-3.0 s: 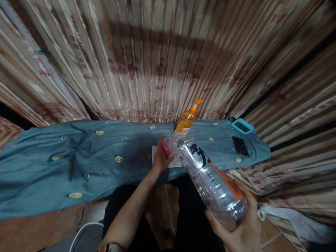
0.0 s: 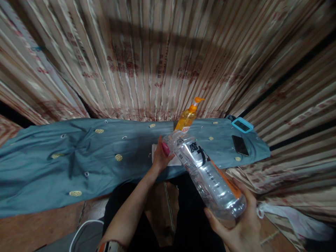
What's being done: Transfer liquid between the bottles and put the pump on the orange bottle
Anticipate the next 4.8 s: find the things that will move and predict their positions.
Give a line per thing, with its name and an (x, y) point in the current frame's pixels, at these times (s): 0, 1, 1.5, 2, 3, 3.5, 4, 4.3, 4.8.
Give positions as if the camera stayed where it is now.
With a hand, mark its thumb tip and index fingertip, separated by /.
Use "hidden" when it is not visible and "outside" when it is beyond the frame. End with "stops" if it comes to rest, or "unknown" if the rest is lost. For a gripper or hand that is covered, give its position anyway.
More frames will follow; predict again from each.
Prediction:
right hand: (208, 202)/(236, 179) (206, 205)/(232, 182) (206, 204)/(231, 181) (206, 205)/(231, 181) (207, 205)/(244, 179) (208, 204)/(243, 178) (207, 204)/(239, 177) (208, 202)/(239, 176) (209, 205)/(243, 178)

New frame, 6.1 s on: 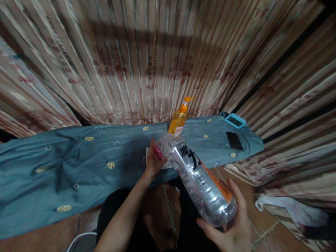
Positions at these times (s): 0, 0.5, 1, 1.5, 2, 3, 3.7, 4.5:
right hand: (200, 212)/(231, 180) (203, 207)/(231, 178) stops

